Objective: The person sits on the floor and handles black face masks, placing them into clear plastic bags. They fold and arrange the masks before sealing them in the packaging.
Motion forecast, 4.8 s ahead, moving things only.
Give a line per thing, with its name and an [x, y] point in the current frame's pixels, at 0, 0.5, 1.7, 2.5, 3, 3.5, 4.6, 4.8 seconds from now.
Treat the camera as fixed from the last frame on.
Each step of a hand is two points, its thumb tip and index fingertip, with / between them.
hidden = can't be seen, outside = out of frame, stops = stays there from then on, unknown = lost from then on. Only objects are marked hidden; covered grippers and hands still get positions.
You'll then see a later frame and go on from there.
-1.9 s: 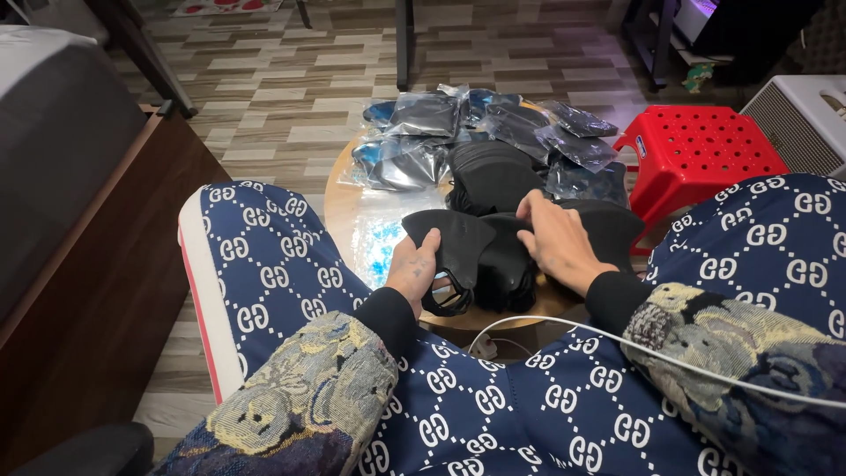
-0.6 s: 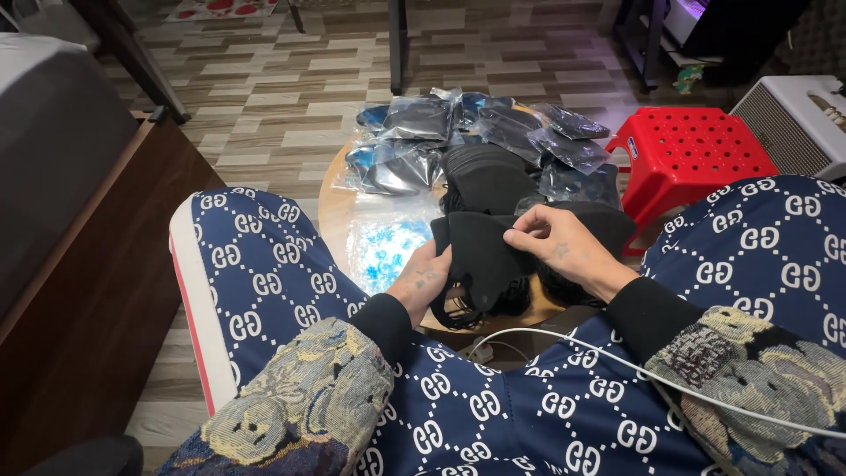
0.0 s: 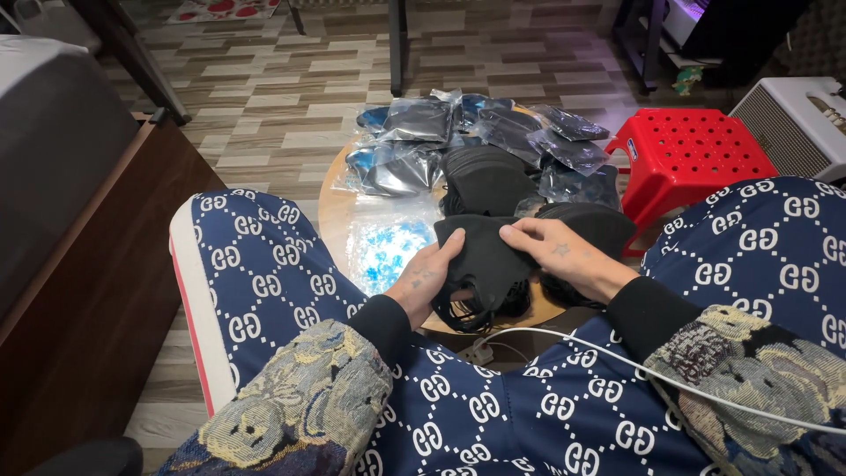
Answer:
stack of black face masks: [478, 262] [484, 254] [445, 253] [447, 252] [439, 247] [470, 261] [480, 250] [484, 252]
black face mask: [482, 251] [486, 244] [447, 245] [448, 244] [440, 239] hidden hidden hidden
black face mask: [592, 230] [592, 230] [592, 230] [595, 233] [513, 213] [474, 248] [482, 241] [485, 243]
left hand: [473, 226]/[477, 243] [438, 200]/[460, 197] [435, 234]/[424, 234] [437, 233]/[425, 236] [427, 228]/[413, 230] [463, 229]/[455, 234] [430, 197]/[454, 194] [436, 199]/[460, 198]
right hand: [500, 231]/[501, 245] [503, 220]/[497, 243] [503, 258]/[505, 255] [524, 236]/[521, 217] [550, 199]/[545, 191] [507, 235]/[509, 230] [503, 221]/[499, 247] [504, 222]/[496, 247]

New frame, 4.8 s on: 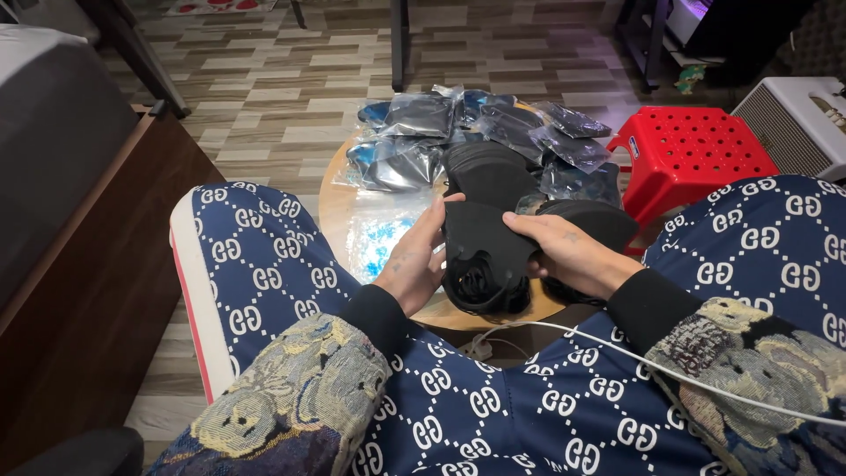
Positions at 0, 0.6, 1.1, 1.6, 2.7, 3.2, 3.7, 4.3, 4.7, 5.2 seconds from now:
stack of black face masks: [485, 249] [494, 244] [499, 235] [500, 234] [444, 251] [443, 240] [463, 226] [551, 137] [531, 170] [542, 197]
clear plastic bag: [383, 233] [383, 233] [383, 233] [383, 233] [395, 234] [397, 220] [417, 188] [470, 198] [490, 214] [503, 223]
left hand: [437, 194]/[462, 193] [471, 230]/[460, 225] [411, 235]/[385, 233] [393, 244]/[369, 235] [376, 240]/[351, 235] [370, 233]/[361, 224] [403, 196]/[389, 192] [459, 192]/[444, 190] [484, 207]/[473, 193] [495, 203]/[485, 190]
right hand: [505, 218]/[496, 244] [502, 209]/[504, 221] [506, 220]/[513, 221] [501, 221]/[508, 219] [448, 244]/[456, 245] [444, 231]/[455, 229] [464, 220]/[468, 212] [549, 126]/[551, 120] [524, 177]/[524, 168] [538, 196]/[539, 189]

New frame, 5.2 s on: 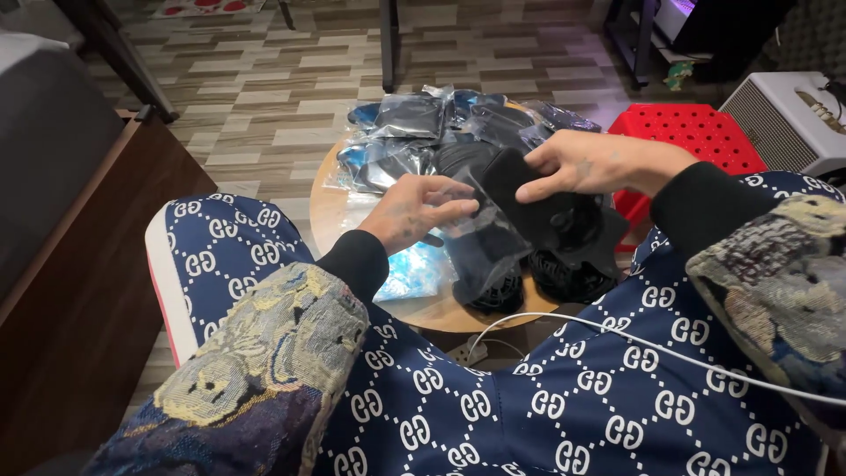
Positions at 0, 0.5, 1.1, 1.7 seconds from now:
stack of black face masks: [533, 198] [511, 211] [509, 220] [496, 227]
clear plastic bag: [484, 234] [485, 231] [490, 220] [500, 229]
left hand: [484, 207]/[475, 193] [482, 209]/[478, 205] [439, 162]/[401, 146] [491, 215]/[479, 208]
right hand: [529, 197]/[529, 190] [508, 223]/[498, 210] [516, 216]/[517, 219] [497, 211]/[501, 211]

